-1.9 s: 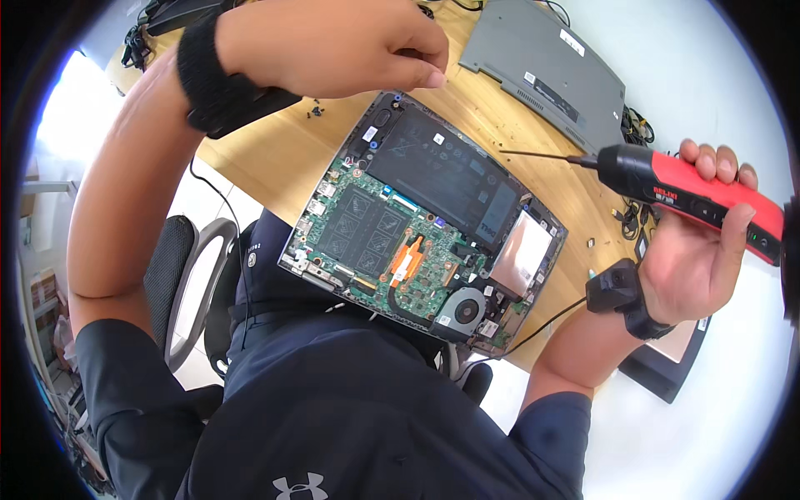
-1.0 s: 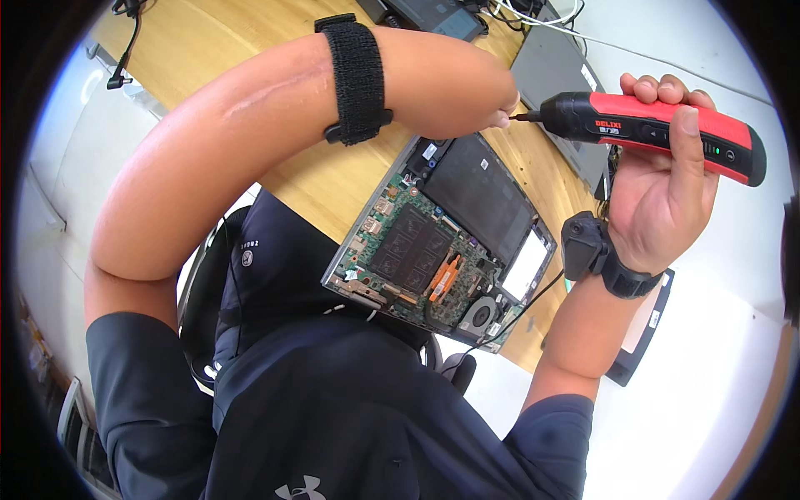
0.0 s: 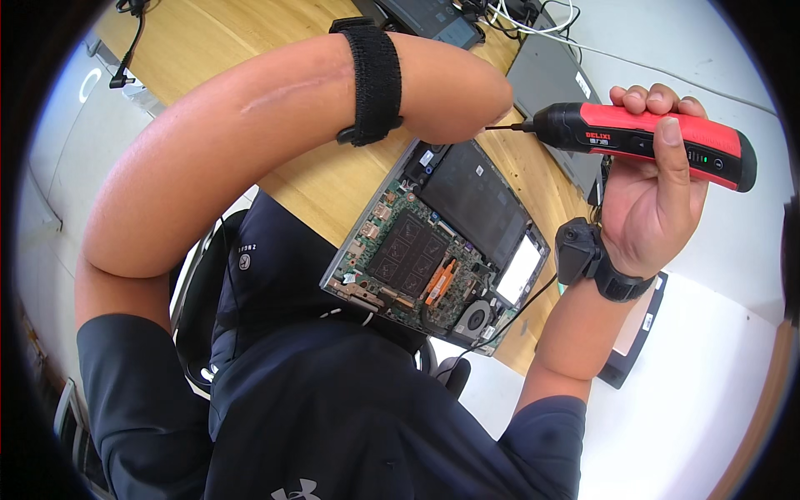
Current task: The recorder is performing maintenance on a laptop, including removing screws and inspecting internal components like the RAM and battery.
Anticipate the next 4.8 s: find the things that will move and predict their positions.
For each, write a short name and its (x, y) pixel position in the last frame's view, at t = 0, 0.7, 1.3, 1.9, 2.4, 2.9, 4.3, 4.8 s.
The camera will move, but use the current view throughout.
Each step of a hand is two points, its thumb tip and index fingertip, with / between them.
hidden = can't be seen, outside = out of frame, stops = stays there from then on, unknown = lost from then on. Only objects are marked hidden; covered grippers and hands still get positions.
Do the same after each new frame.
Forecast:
red and black electric screwdriver: (638, 135) (642, 146) (623, 231) (609, 229) (607, 240) (611, 236) (566, 229) (562, 223)
left hand: (465, 119)/(455, 116) (452, 117)/(451, 117) (457, 130)/(446, 120) (408, 180)/(407, 166) (408, 184)/(411, 173) (407, 181)/(410, 168) (492, 154)/(485, 141) (499, 160)/(503, 138)
right hand: (674, 131)/(676, 95) (683, 142)/(684, 114) (684, 281)/(703, 211) (662, 310)/(693, 233) (673, 321)/(704, 247) (653, 298)/(683, 207) (554, 226)/(569, 223) (555, 227)/(567, 217)

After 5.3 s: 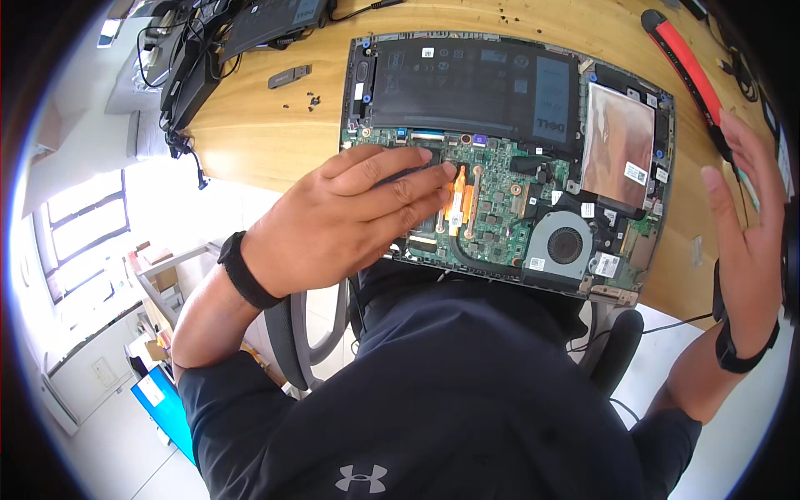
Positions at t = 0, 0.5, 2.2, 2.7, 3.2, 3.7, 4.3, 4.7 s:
black RAM cover flap: (422, 174) hidden (402, 211) (402, 211) (401, 210) (402, 210) (395, 215) (406, 205)
left hand: (386, 225)/(442, 197) (393, 212)/(434, 194) (420, 147)/(420, 136) (423, 146)/(421, 136) (423, 145)/(423, 136) (425, 144)/(424, 133) (413, 153)/(430, 131) (405, 228)/(439, 150)
right hand: (714, 182)/(730, 112) (712, 257)/(729, 212) (437, 290)/(431, 237) (440, 288)/(428, 237) (445, 287)/(429, 238) (445, 287)/(429, 236) (443, 292)/(430, 247) (446, 323)/(439, 291)

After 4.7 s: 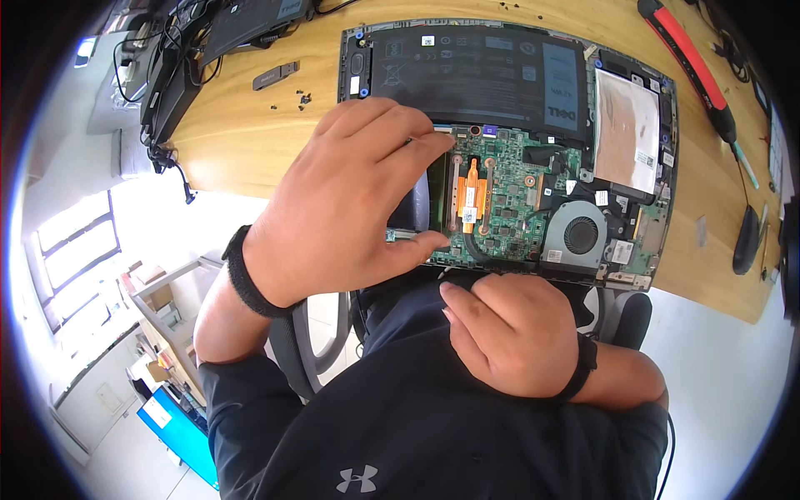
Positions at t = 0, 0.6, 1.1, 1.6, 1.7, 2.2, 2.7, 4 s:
green RAM module: (439, 191) (435, 193) (381, 194) (377, 194) (376, 195) (377, 194) (379, 195) (384, 195)
black RAM cover flap: (415, 204) (411, 199) (406, 192) stops
left hand: (415, 228)/(449, 143) (413, 231)/(442, 144) (376, 242)/(378, 139) (369, 242)/(371, 138) (367, 242)/(372, 138) (369, 243)/(373, 141) (373, 246)/(373, 141) (371, 242)/(382, 139)
right hand: (463, 323)/(455, 291) (472, 334)/(464, 310) (479, 339)/(468, 316) (476, 337)/(467, 314) (476, 337)/(469, 313) (476, 334)/(468, 313) stops

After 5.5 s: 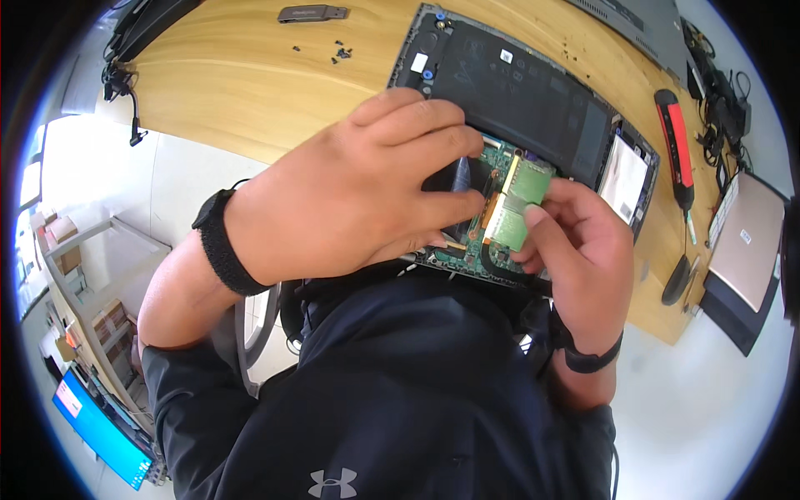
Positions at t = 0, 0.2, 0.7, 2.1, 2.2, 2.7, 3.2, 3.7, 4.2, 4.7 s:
green RAM module: (519, 204) (483, 200) (469, 198) (464, 198) (463, 198) (461, 200) hidden hidden hidden hidden
black RAM cover flap: (455, 180) (431, 199) (434, 180) (434, 178) (435, 179) (432, 185) (457, 189) (449, 193) (445, 186) (440, 183)
left hand: (434, 247)/(464, 203) (403, 236)/(427, 184) (393, 213)/(431, 184) (396, 227)/(429, 186) (399, 229)/(429, 187) (408, 246)/(439, 193) (405, 255)/(438, 202) (419, 264)/(447, 215) (405, 246)/(436, 194) (390, 88)/(438, 5)
right hand: (534, 211)/(530, 190) (497, 213)/(502, 181) (486, 210)/(499, 164) (487, 214)/(484, 153) (487, 213)/(490, 158) (485, 201)/(525, 192) (518, 216)/(563, 212) (625, 233)/(656, 255) (665, 219)/(673, 228) (663, 187)/(647, 150)

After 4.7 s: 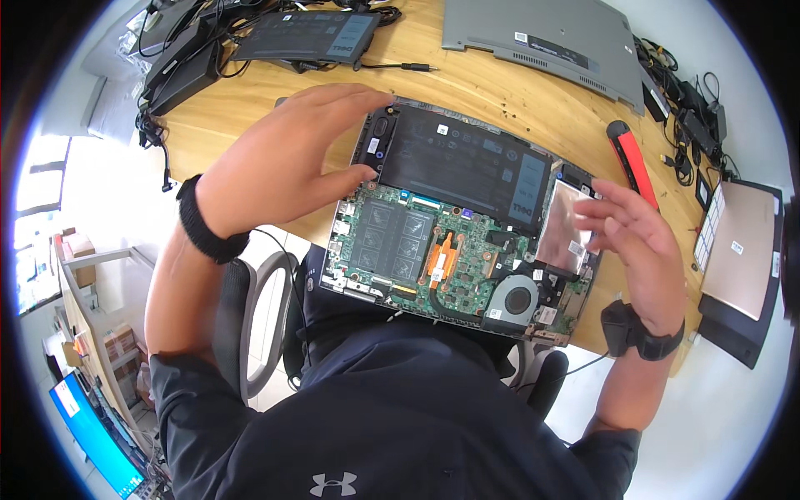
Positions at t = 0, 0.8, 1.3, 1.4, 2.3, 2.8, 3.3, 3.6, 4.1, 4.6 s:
black Dell laptop battery: (466, 165) (469, 167) (469, 168) (470, 167) (466, 169) (467, 171) (468, 172) (469, 171) (477, 173) (499, 182)
left hand: (355, 167)/(384, 96) (379, 170)/(437, 107) (368, 167)/(436, 112) (375, 159)/(433, 105) (439, 145)/(430, 129) (477, 158)/(453, 130) (515, 165)/(486, 134) (509, 165)/(475, 139) (514, 170)/(492, 136) (522, 161)/(504, 129)
right hand: (611, 218)/(597, 186) (603, 203)/(576, 176) (579, 192)/(564, 170) (569, 186)/(559, 172) (538, 195)/(537, 189) (540, 191)/(536, 174) (542, 200)/(545, 187) (552, 230)/(562, 203) (521, 232)/(529, 197) (518, 234)/(534, 211)

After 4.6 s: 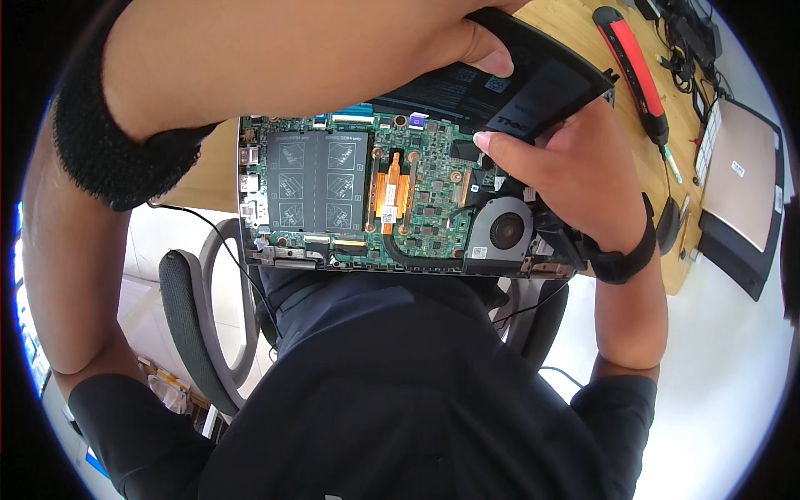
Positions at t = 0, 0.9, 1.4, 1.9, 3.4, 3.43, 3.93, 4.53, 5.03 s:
black Dell laptop battery: (462, 81) (451, 72) (438, 70) (414, 73) (403, 80) (402, 81) (396, 69) (401, 51) (407, 55)
left hand: (496, 40)/outside (495, 73)/(461, 28) (505, 39)/(460, 9) (479, 18)/(429, 14) (458, 15)/(414, 23) (460, 15)/(417, 22) (467, 18)/(411, 28) (503, 29)/(443, 24) (488, 38)/(432, 14)
right hand: (497, 145)/(515, 113) (494, 140)/(511, 109) (521, 148)/(541, 116) (523, 159)/(520, 149) (512, 140)/(513, 146) (513, 142)/(513, 148) (506, 145)/(521, 146) (507, 152)/(508, 149) (498, 147)/(499, 147)

